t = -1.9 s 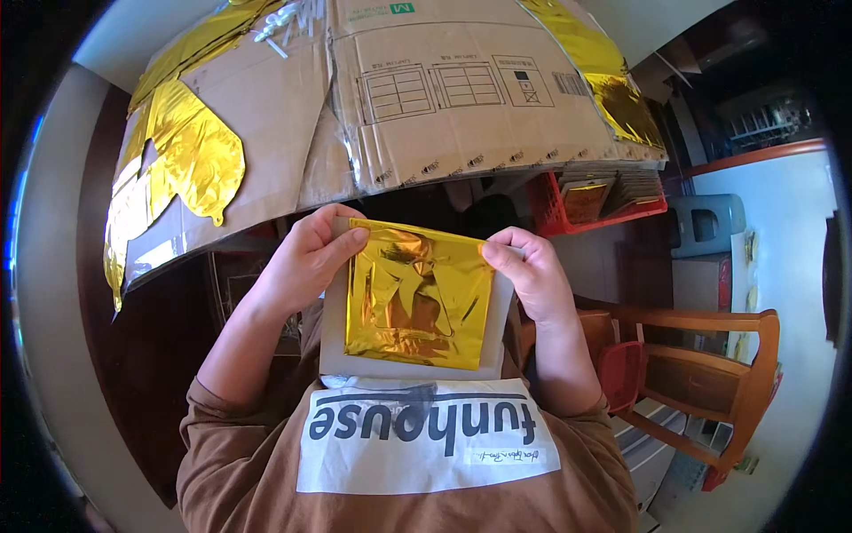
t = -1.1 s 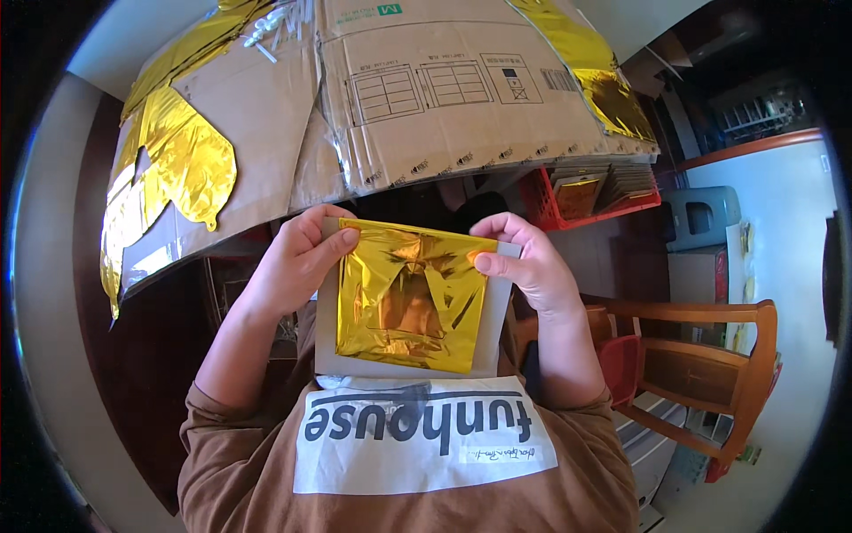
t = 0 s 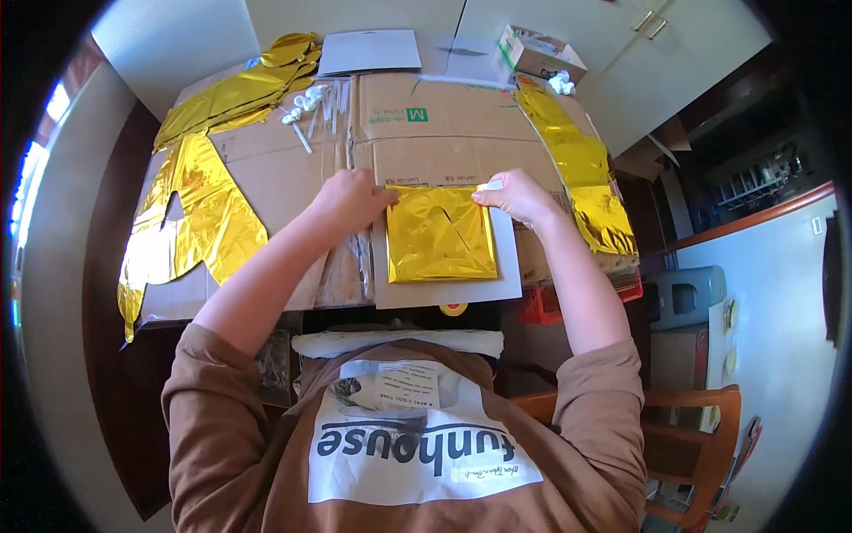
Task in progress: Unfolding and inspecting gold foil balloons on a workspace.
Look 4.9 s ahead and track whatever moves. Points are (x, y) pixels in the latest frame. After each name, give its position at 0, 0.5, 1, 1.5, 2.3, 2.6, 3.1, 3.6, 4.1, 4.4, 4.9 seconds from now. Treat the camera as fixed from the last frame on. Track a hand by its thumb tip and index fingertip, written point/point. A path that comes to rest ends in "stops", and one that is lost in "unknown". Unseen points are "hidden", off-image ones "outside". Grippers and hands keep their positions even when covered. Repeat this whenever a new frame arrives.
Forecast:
left hand: (390, 199)/(366, 197) (437, 286)/(437, 221) (439, 286)/(437, 220) (425, 248)/(419, 185) (422, 278)/(412, 190) (420, 277)/(414, 191) unknown
right hand: (473, 197)/(481, 200) (476, 198)/(486, 202) (444, 234)/(469, 188) (460, 237)/(480, 193) (445, 260)/(467, 210) (438, 235)/(465, 188) (435, 237)/(464, 188) (439, 240)/(464, 188) (433, 239)/(465, 190) (438, 238)/(467, 190) (543, 240)/(545, 228)

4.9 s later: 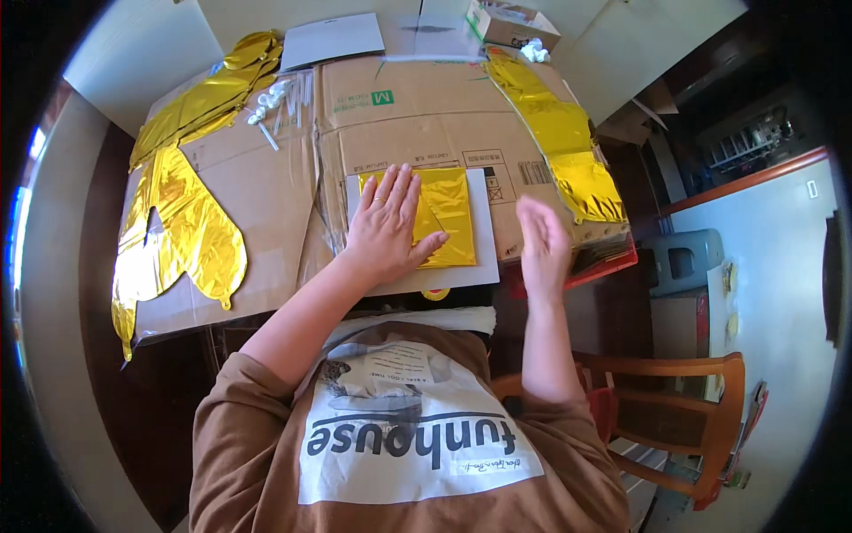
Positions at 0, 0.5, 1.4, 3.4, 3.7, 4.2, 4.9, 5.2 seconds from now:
folded gold foil balloon: (419, 219) (423, 217) (421, 219) (412, 235) (416, 234) (412, 232) (410, 232) (395, 236)
white backing card: (422, 231) (446, 238) (412, 212) (416, 235) (418, 236) (417, 232) (413, 231) (394, 235)
left hand: (439, 234)/(411, 175) (438, 232)/(414, 172) (439, 230)/(418, 173) (359, 192)/(362, 171) (366, 215)/(367, 189) (336, 203)/(346, 185) (346, 232)/(343, 199) (362, 250)/(343, 206)
right hand: (523, 212)/(524, 199) (513, 259)/(503, 264) (484, 251)/(501, 250) (435, 211)/(435, 181) (434, 211)/(434, 180) (435, 208)/(435, 177) (435, 167)/(430, 155) (300, 126)/(303, 126)

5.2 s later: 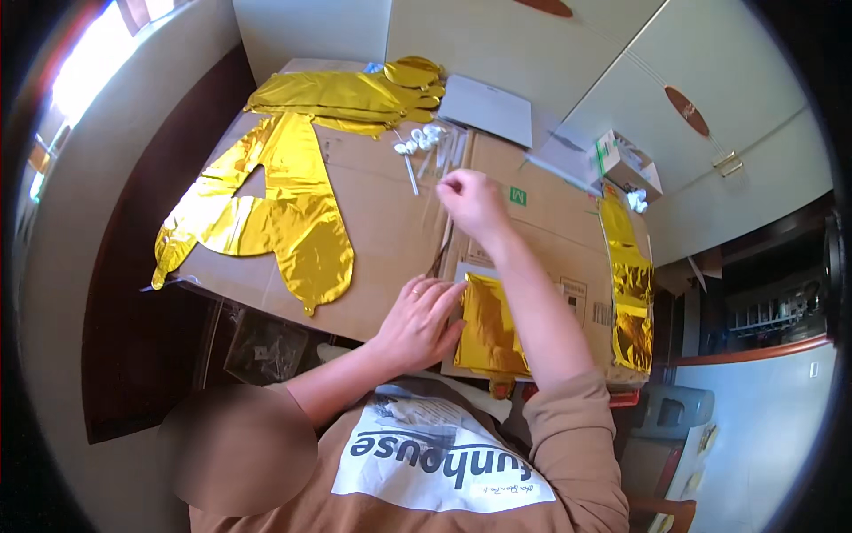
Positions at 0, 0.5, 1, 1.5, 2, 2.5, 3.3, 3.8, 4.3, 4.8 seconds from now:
folded gold foil balloon: (493, 328) (482, 323) (503, 330) (502, 321) (508, 324) (509, 322) (508, 312) (514, 301) (518, 272) (520, 262)
straw with white ribbon bundle: hidden hidden (544, 342) (531, 345) (532, 374) hidden hidden hidden hidden hidden
left hand: (457, 324)/(462, 283) (454, 321)/(462, 285) (452, 338)/(468, 318) (458, 349)/(481, 335) (476, 321)/(482, 308) (475, 315)/(486, 305) (469, 311)/(482, 300) (486, 291)/(488, 279) (498, 264)/(493, 254) (500, 251)/(497, 247)
right hand: (445, 185)/(445, 185) (423, 147)/(425, 146) (550, 346)/(551, 343) (538, 350)/(541, 348) (538, 382)/(543, 378) (534, 351)/(537, 345) (513, 383)/(519, 364) (526, 357)/(530, 353) (532, 282)/(535, 278) (506, 303)/(517, 284)

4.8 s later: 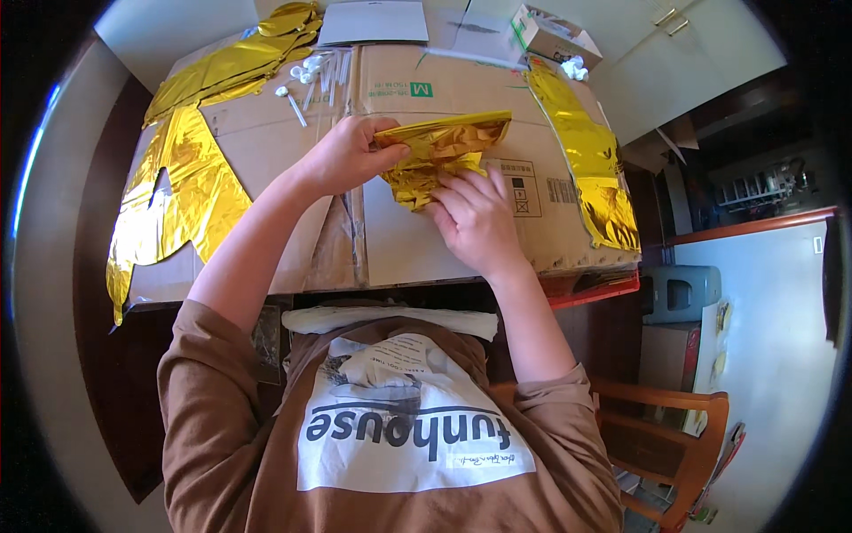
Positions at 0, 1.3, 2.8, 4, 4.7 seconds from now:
folded gold foil balloon: (435, 155) (440, 182) (425, 233) (435, 209) (435, 209)
white backing card: (435, 224) (435, 224) (423, 215) stops
left hand: (404, 148)/(403, 147) (443, 151)/(431, 126) (441, 180)/(418, 176) (383, 154)/(402, 163) (390, 158)/(401, 162)
right hand: (435, 204)/(440, 179) (474, 233)/(481, 231) (453, 259)/(451, 255) (451, 243)/(449, 243) (452, 242)/(449, 242)

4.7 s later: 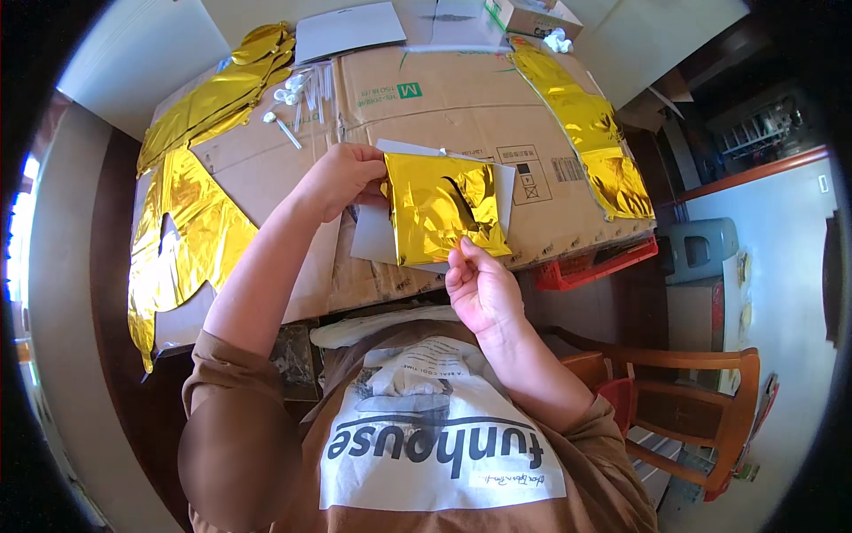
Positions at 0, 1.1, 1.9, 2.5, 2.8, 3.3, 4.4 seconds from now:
right hand: (467, 239)/(464, 239) (456, 240)/(456, 236) (453, 241)/(454, 234) (455, 290)/(444, 311) (457, 158)/(456, 157) (421, 172)/(421, 171) (417, 166)/(417, 172)

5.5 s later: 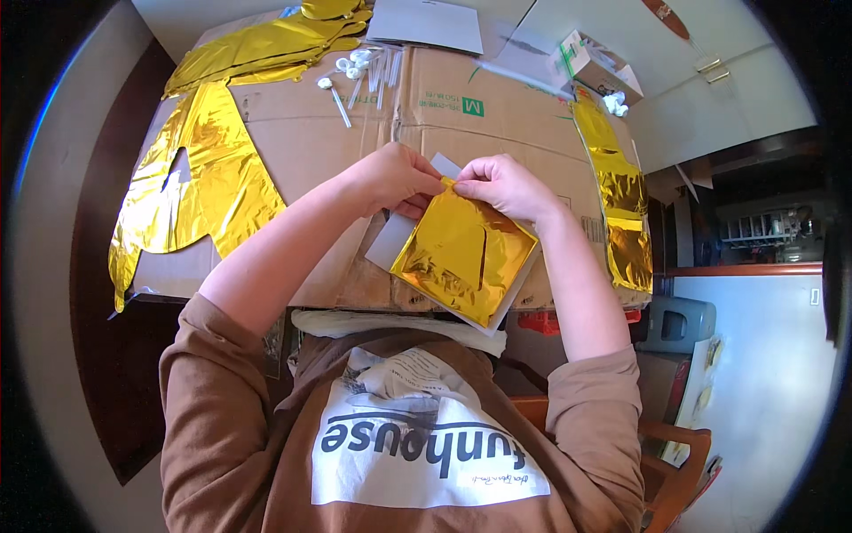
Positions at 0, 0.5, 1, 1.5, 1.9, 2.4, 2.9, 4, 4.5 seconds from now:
left hand: (444, 183)/(443, 187) (438, 189)/(439, 163) (432, 206)/(434, 162) (420, 218)/(432, 172) (413, 219)/(426, 182) (415, 198)/(418, 163) (425, 183)/(428, 162) (426, 197)/(431, 179) (431, 201)/(431, 173)
right hand: (454, 187)/(456, 193) (446, 178)/(450, 186) (445, 171)/(449, 180) (436, 180)/(441, 178) (436, 179)/(441, 180) (439, 177)/(443, 176) (445, 174)/(444, 173) (442, 172)/(446, 177) (457, 178)/(458, 175)

